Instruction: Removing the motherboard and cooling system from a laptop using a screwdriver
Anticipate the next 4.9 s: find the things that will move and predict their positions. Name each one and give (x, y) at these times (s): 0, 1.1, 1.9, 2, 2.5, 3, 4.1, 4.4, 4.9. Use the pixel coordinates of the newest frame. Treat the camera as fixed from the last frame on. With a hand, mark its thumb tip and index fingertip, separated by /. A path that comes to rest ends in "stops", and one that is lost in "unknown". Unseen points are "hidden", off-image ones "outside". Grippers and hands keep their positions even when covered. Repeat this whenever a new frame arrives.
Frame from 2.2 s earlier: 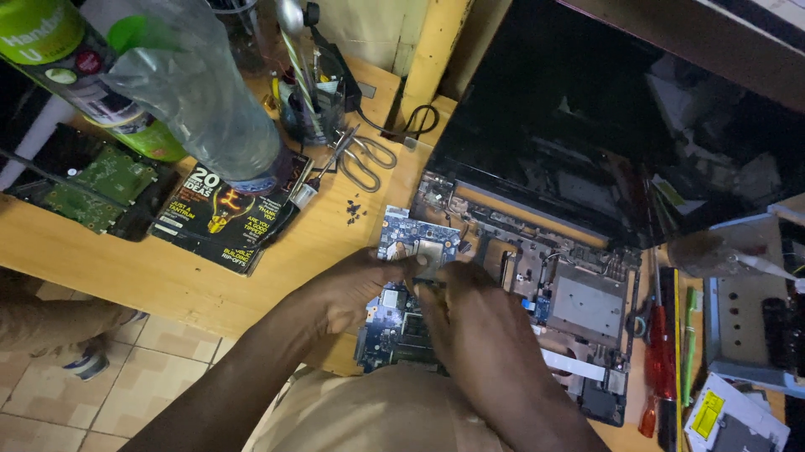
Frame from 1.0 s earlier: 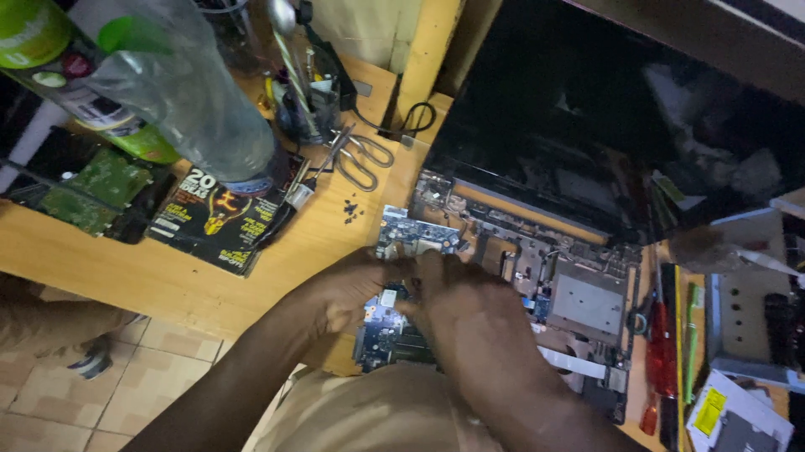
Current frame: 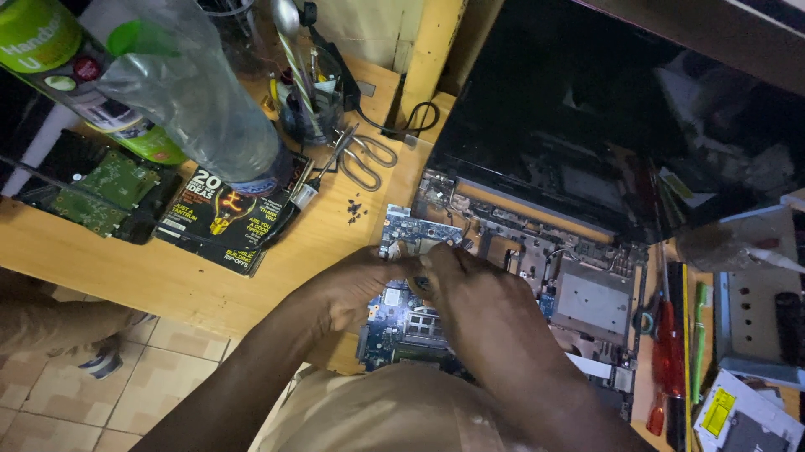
yellow-handled screwdriver: hidden (453, 281) (469, 263) (469, 265) (466, 268) (465, 270) hidden hidden hidden
left hand: (430, 264)/(419, 261) (430, 252)/(423, 254) (425, 244)/(421, 257) (426, 243)/(418, 250) (430, 243)/(418, 250) (429, 247)/(422, 252) (425, 251)/(426, 255) (427, 246)/(416, 249) (427, 247)/(429, 246)
right hand: (442, 286)/(436, 270) (442, 285)/(438, 276) (453, 268)/(450, 277) (452, 272)/(447, 268) (448, 273)/(445, 269) (447, 275)/(445, 270) (438, 309)/(425, 270) (432, 298)/(420, 264) (435, 298)/(434, 279)

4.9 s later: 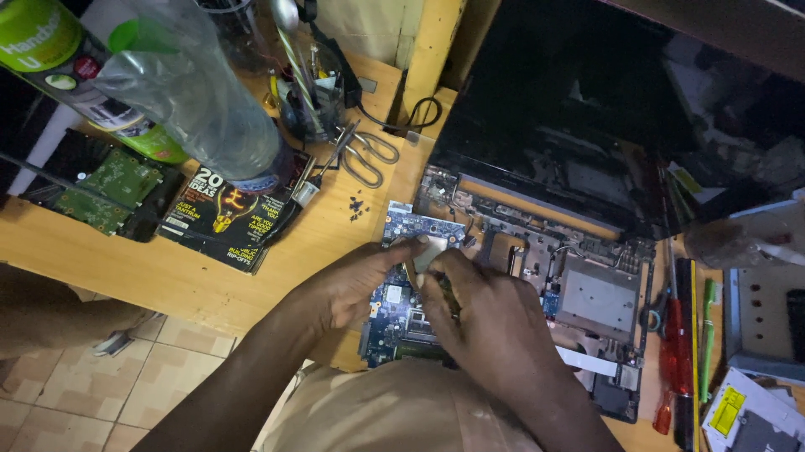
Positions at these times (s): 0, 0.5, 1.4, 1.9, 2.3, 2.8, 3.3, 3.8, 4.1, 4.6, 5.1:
yellow-handled screwdriver: hidden (499, 273) (433, 287) (422, 284) (422, 283) (499, 280) (684, 309) (660, 333) (667, 335) (665, 319) (471, 310)
left hand: (427, 244)/(430, 243) (427, 241)/(416, 247) (430, 234)/(406, 250) (422, 241)/(403, 252) (427, 240)/(403, 249) (424, 242)/(418, 241) stops
right hand: (435, 296)/(434, 277) (478, 277)/(465, 271) (432, 288)/(420, 278) (428, 301)/(424, 276) (428, 309)/(427, 285) (471, 294)/(478, 281) (653, 299)/(651, 296) (628, 313)/(637, 316) (634, 316)/(639, 314) (650, 324)/(624, 317) (445, 316)/(443, 307)

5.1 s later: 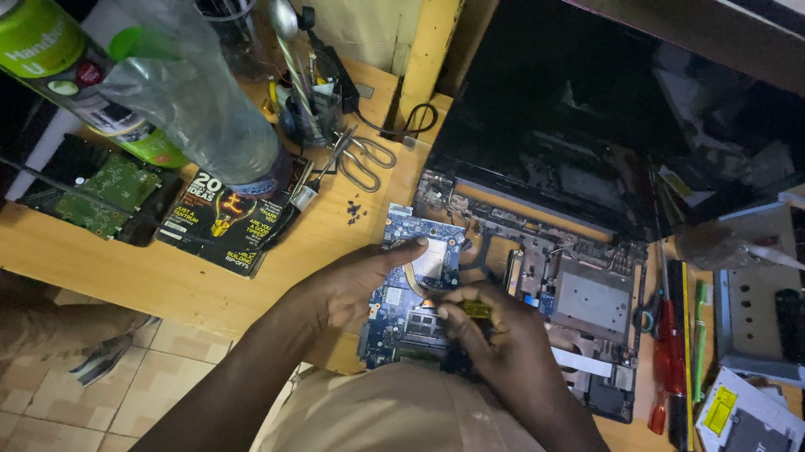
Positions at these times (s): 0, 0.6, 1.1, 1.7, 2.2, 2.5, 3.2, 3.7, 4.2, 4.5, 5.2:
blue laptop motherboard with copper heat pipe: (419, 299) (417, 297) (416, 297) (420, 296) (419, 300) (421, 299) (402, 291) (405, 294) (411, 295) (409, 296) (416, 295)
yellow-handled screwdriver: (470, 309) (450, 317) hidden hidden hidden hidden hidden (433, 302) hidden hidden hidden
left hand: (423, 244)/(415, 243) (425, 243)/(418, 242) (428, 244)/(432, 255) (431, 244)/(424, 249) (428, 245)/(417, 244) (427, 241)/(406, 257) (416, 235)/(412, 251) (419, 234)/(417, 245) (422, 246)/(427, 258) stops
right hand: (445, 315)/(443, 306) (434, 319)/(433, 309) (408, 316)/(424, 311) (434, 340)/(432, 338) (423, 326)/(428, 310) (422, 297)/(429, 331) (431, 320)/(435, 330) (424, 313)/(424, 295) (417, 303)/(443, 323) (438, 326)/(416, 293) (422, 305)/(452, 303)

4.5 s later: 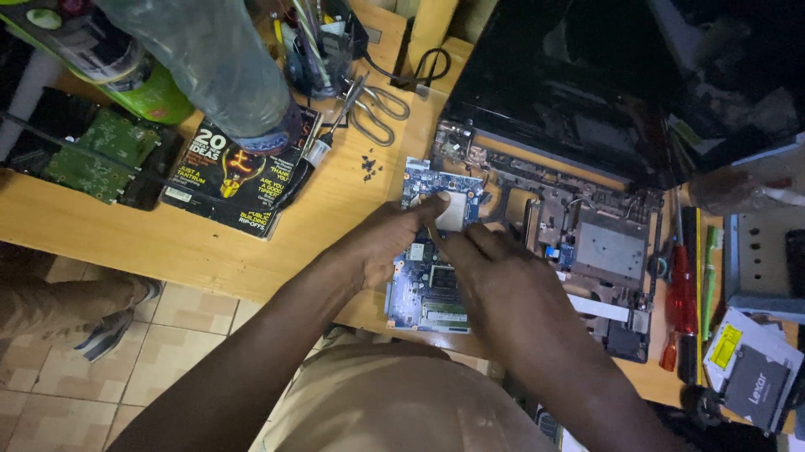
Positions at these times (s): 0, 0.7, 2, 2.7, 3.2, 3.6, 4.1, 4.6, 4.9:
yellow-handled screwdriver: hidden hidden hidden hidden (446, 268) (434, 279) (438, 264) (447, 263) (438, 262)
left hand: (450, 197)/(450, 210) (452, 197)/(455, 213) (454, 197)/(455, 215) (452, 198)/(444, 206) (472, 195)/(433, 210) (462, 191)/(421, 208) (462, 193)/(421, 210) (470, 192)/(428, 210) (463, 194)/(427, 215)
right hand: (469, 279)/(446, 247) (452, 259)/(479, 257) (462, 266)/(464, 261) (465, 270)/(460, 259) (455, 272)/(444, 258) (452, 272)/(437, 254) (450, 274)/(443, 253) (456, 275)/(440, 253) (450, 269)/(440, 251)

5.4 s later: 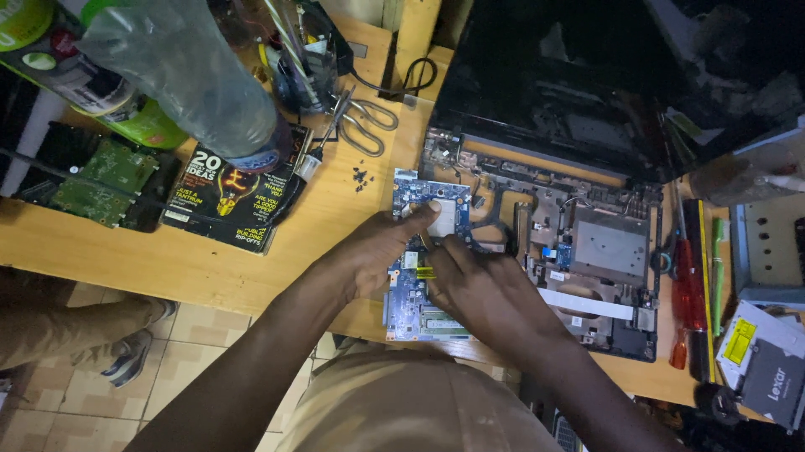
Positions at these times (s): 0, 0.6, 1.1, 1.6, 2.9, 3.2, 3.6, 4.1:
blue laptop motherboard with copper heat pipe: (433, 259) (433, 259) (432, 260) (433, 261) (457, 263) (457, 263) (458, 261) (444, 262)
yellow-handled screwdriver: (426, 272) (431, 265) (436, 268) (436, 256) (668, 259) (659, 263) (724, 254) (522, 267)
left hand: (445, 197)/(415, 219) (443, 203)/(422, 215) (439, 207)/(430, 211) (450, 199)/(423, 213) (450, 209)/(439, 216) (449, 210)/(440, 216) (451, 210)/(427, 212) (454, 242)/(454, 230)
right hand: (436, 281)/(433, 262) (436, 282)/(438, 256) (434, 281)/(445, 269) (429, 273)/(446, 268) (655, 263)/(658, 267) (652, 263)/(645, 275) (701, 255)/(678, 269) (503, 273)/(499, 267)

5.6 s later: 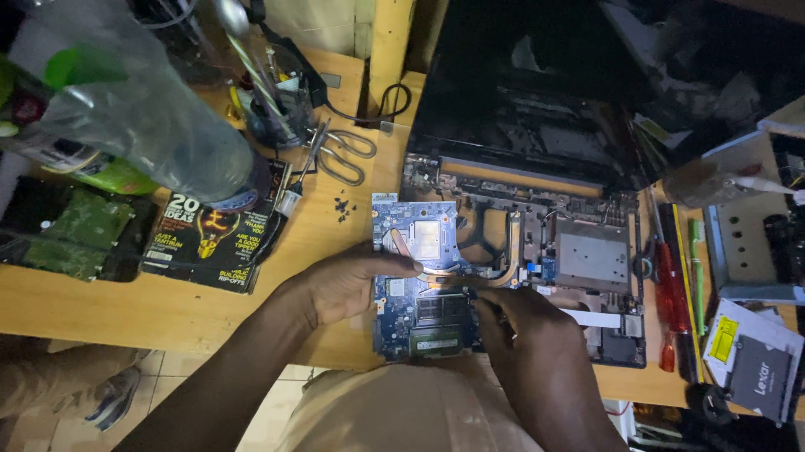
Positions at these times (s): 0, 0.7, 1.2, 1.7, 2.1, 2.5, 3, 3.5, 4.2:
yellow-handled screwdriver: (475, 289) (455, 280) (462, 280) (470, 281) (470, 288) (474, 293) (469, 282) (466, 283) (474, 285)
left hand: (416, 274)/(428, 261) (423, 266)/(428, 254) (426, 269)/(437, 247) (425, 265)/(423, 259) (429, 271)/(437, 265) (431, 274)/(437, 258) (402, 216)/(433, 233) (371, 200)/(425, 229) (372, 200)/(429, 229)
right hand: (484, 312)/(471, 287) (465, 303)/(456, 307) (474, 317)/(459, 300) (477, 283)/(479, 288) (483, 309)/(466, 256) (479, 301)/(475, 270) (491, 296)/(475, 292) (485, 299)/(485, 310) (489, 298)/(476, 264)

